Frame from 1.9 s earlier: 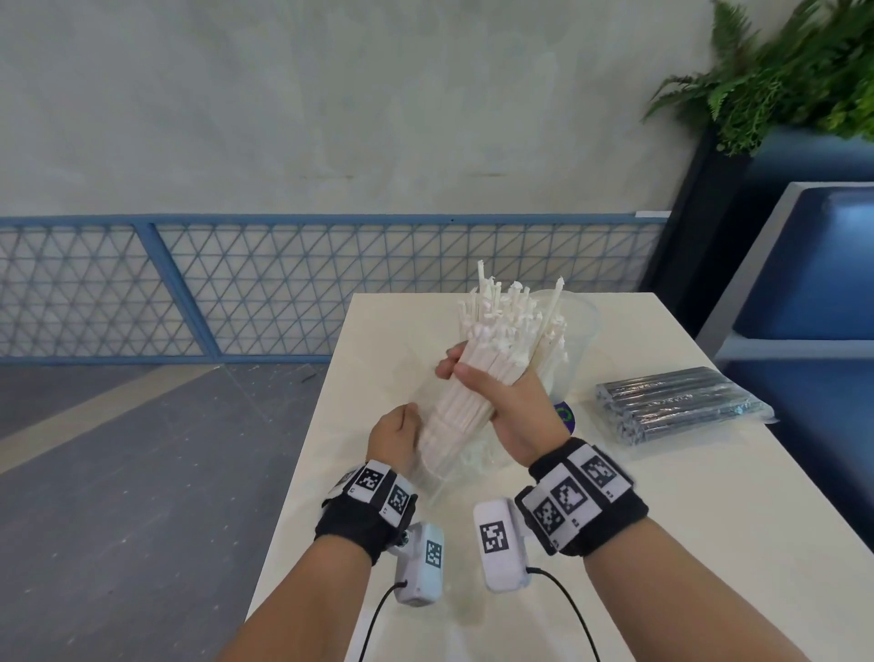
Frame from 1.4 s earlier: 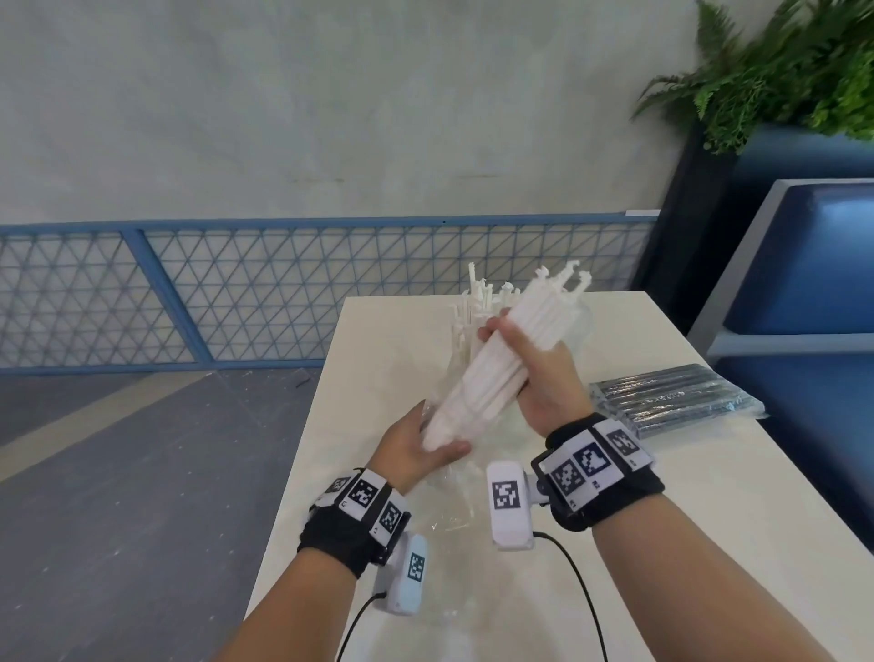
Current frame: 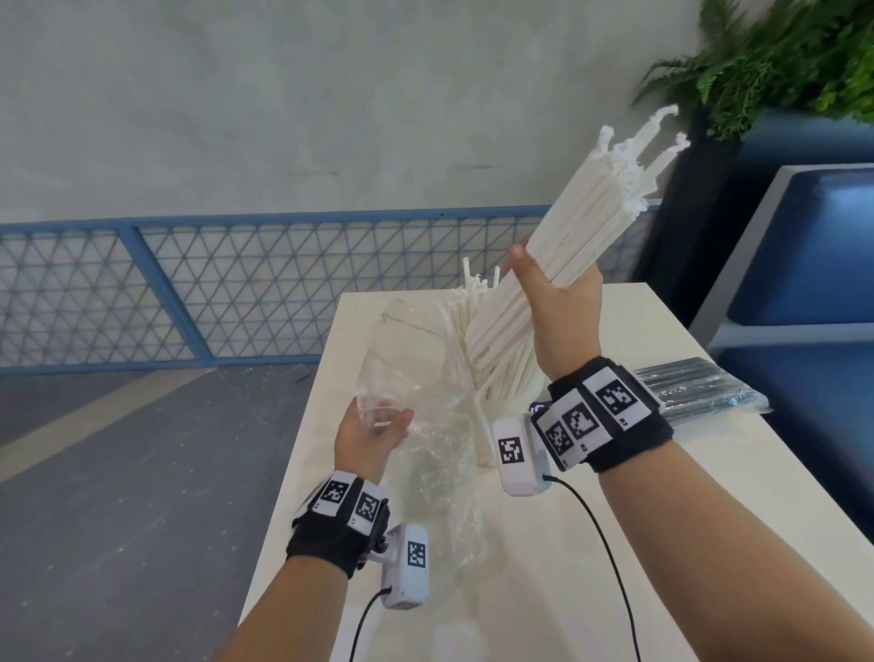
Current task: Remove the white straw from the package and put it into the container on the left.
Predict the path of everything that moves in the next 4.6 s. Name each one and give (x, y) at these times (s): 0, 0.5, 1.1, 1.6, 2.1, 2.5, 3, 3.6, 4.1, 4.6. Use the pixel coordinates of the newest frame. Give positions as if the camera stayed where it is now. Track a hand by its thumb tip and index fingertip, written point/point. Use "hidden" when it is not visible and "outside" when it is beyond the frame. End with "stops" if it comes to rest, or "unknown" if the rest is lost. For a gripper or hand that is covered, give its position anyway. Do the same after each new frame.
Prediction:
bundle of white paper-wrapped straws: (560, 257) (511, 308) (506, 323) (503, 336) stops
clear plastic bag: (426, 430) (428, 430) (425, 426) (425, 420) (412, 425) (408, 429) (421, 458) (431, 504) (422, 523) (400, 524)
single white wrapped straw: (481, 416) (481, 416) (481, 416) (487, 437) (527, 359) hidden hidden hidden hidden hidden
left hand: (410, 410)/(394, 404) (414, 414)/(399, 407) (413, 414)/(397, 408) (414, 417)/(400, 407) (394, 414)/(384, 406) (378, 416)/(375, 418) (370, 432)/(344, 425) (363, 460)/(367, 489) (344, 480)/(346, 505) (477, 527)/(459, 460)
right hand: (514, 245)/(519, 248) (475, 312)/(493, 298) (473, 354)/(516, 326) (476, 442)/(484, 438) (513, 328)/(503, 331) (484, 387)/(493, 392) (479, 485)/(477, 470) (516, 452)/(515, 420) (473, 566)/(496, 497) (465, 574)/(500, 492)

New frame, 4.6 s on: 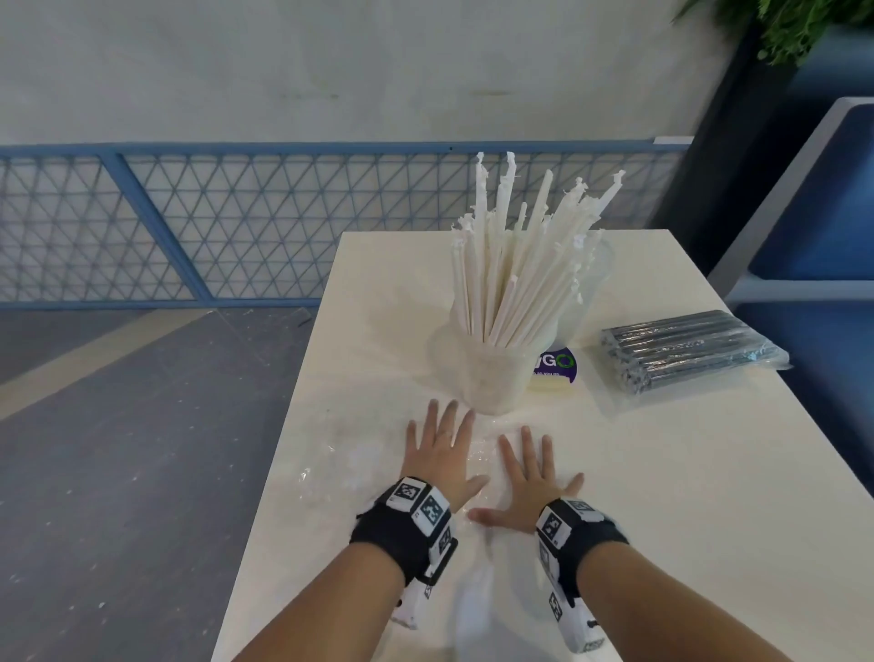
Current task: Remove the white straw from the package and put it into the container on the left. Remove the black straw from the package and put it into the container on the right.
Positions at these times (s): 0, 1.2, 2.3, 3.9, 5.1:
bundle of white paper-wrapped straws: (516, 281) (516, 282) (503, 277) (506, 270) (496, 307)
clear plastic bag: (403, 467) (452, 461) stops
left hand: (481, 473)/(464, 407) (489, 342)/(450, 255) (530, 274)/(513, 169) (505, 246)/(485, 209) unknown
right hand: (467, 516)/(504, 440) (519, 321)/(580, 255) (507, 249)/(510, 210) (502, 251)/(532, 213) unknown

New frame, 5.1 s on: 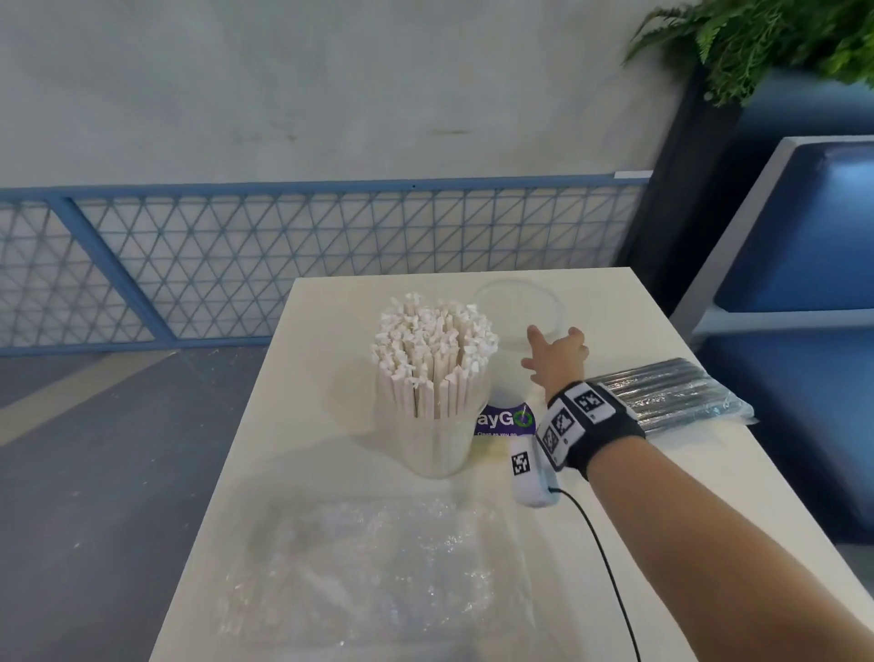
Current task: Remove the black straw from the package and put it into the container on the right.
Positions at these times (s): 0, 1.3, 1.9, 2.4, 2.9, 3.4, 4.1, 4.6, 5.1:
plastic package of black straws: (666, 397) (666, 397) (654, 396) (674, 403) (788, 373) (556, 440) (512, 490) (502, 458) (487, 448)

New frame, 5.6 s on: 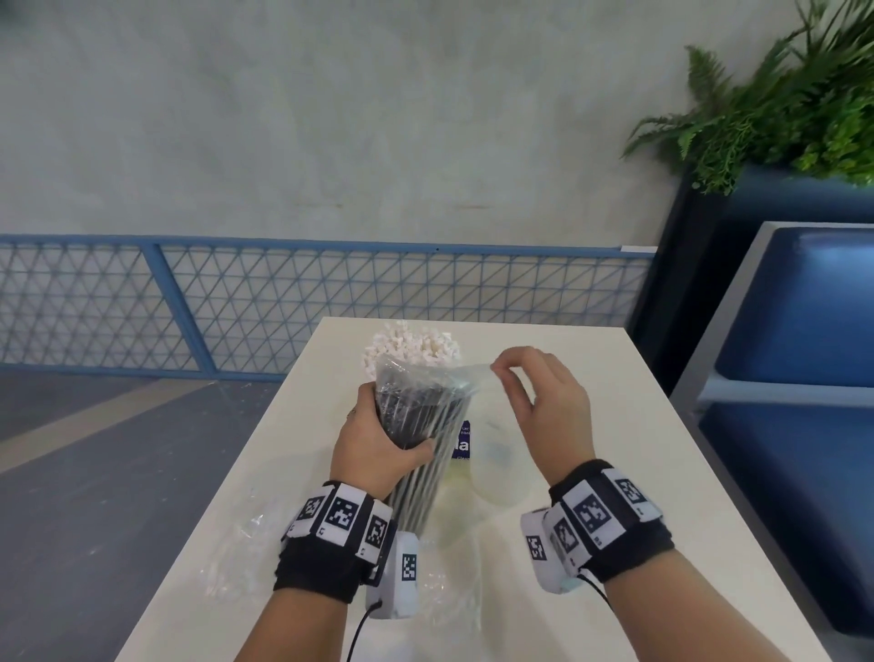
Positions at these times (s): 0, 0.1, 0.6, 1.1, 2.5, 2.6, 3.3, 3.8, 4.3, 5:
plastic package of black straws: (423, 440) (421, 440) (426, 455) (429, 448) (429, 460) (430, 462) (429, 462) (423, 459) (424, 464) (414, 459)
left hand: (434, 438)/(396, 395) (431, 437)/(393, 394) (439, 445)/(407, 393) (442, 435)/(401, 382) (444, 447)/(405, 397) (447, 447)/(407, 397) (444, 460)/(409, 410) (438, 453)/(400, 403) (439, 455)/(402, 409) (430, 464)/(397, 407)
right hand: (499, 369)/(498, 367) (487, 393)/(484, 363) (485, 389)/(475, 390) (489, 376)/(482, 377) (484, 394)/(484, 393) (479, 402)/(478, 398) (484, 407)/(484, 411) (459, 426)/(475, 398) (458, 394)/(461, 393) (492, 328)/(487, 338)

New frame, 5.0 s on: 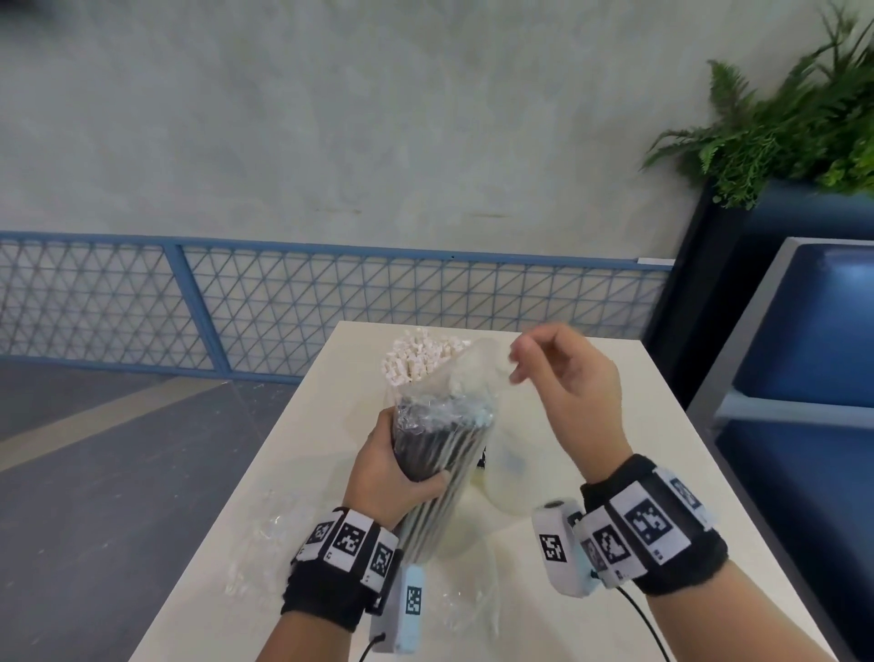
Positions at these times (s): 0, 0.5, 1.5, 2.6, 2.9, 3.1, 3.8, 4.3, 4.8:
plastic package of black straws: (437, 467) (444, 485) (442, 484) (435, 502) (441, 502) (439, 497) (434, 498) (438, 494) (441, 493)
bundle of black wrapped straws: hidden hidden (460, 402) (447, 411) (448, 414) (447, 414) (455, 413) (472, 407) (476, 403)
left hand: (450, 472)/(418, 414) (463, 497)/(433, 427) (461, 492)/(424, 435) (469, 493)/(425, 433) (464, 496)/(422, 427) (463, 500)/(426, 433) (422, 387)/(422, 383) (413, 366)/(403, 367) (405, 372)/(398, 385)
right hand: (519, 339)/(514, 348) (455, 436)/(436, 412) (467, 358)/(473, 340) (426, 402)/(438, 377) (422, 420)/(433, 379) (437, 442)/(427, 392) (424, 401)/(437, 386) (448, 399)/(460, 386) (449, 398)/(463, 388)

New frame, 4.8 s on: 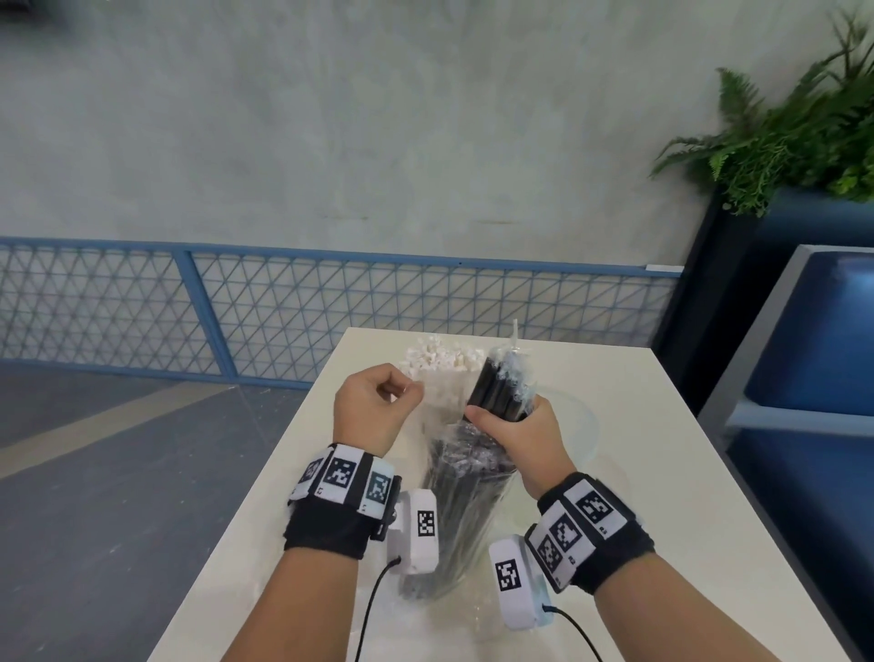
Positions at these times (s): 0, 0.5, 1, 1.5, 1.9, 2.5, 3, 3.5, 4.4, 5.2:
plastic package of black straws: (457, 505) (463, 501) (465, 496) (470, 501) (460, 498) (451, 507) (445, 496) (462, 488) (451, 479) (456, 481)
bundle of black wrapped straws: (492, 414) (485, 416) (513, 386) (508, 389) (546, 369) (611, 341) (650, 316) (563, 419) (578, 419) (578, 419)
left hand: (420, 381)/(414, 394) (501, 511)/(474, 448) (480, 500)/(461, 462) (476, 507)/(473, 482) (470, 497)/(460, 474) (454, 493)/(446, 473) (438, 484)/(433, 469) (468, 483)/(449, 468) (467, 503)/(442, 461) (467, 489)/(443, 446)
right hand: (464, 408)/(478, 398) (460, 406)/(471, 391) (493, 358)/(504, 338) (479, 396)/(476, 353) (529, 345)/(532, 342) (612, 295)/(611, 308) (622, 292)/(645, 288) (545, 378)/(573, 361) (450, 496)/(473, 444) (509, 417)/(517, 437)

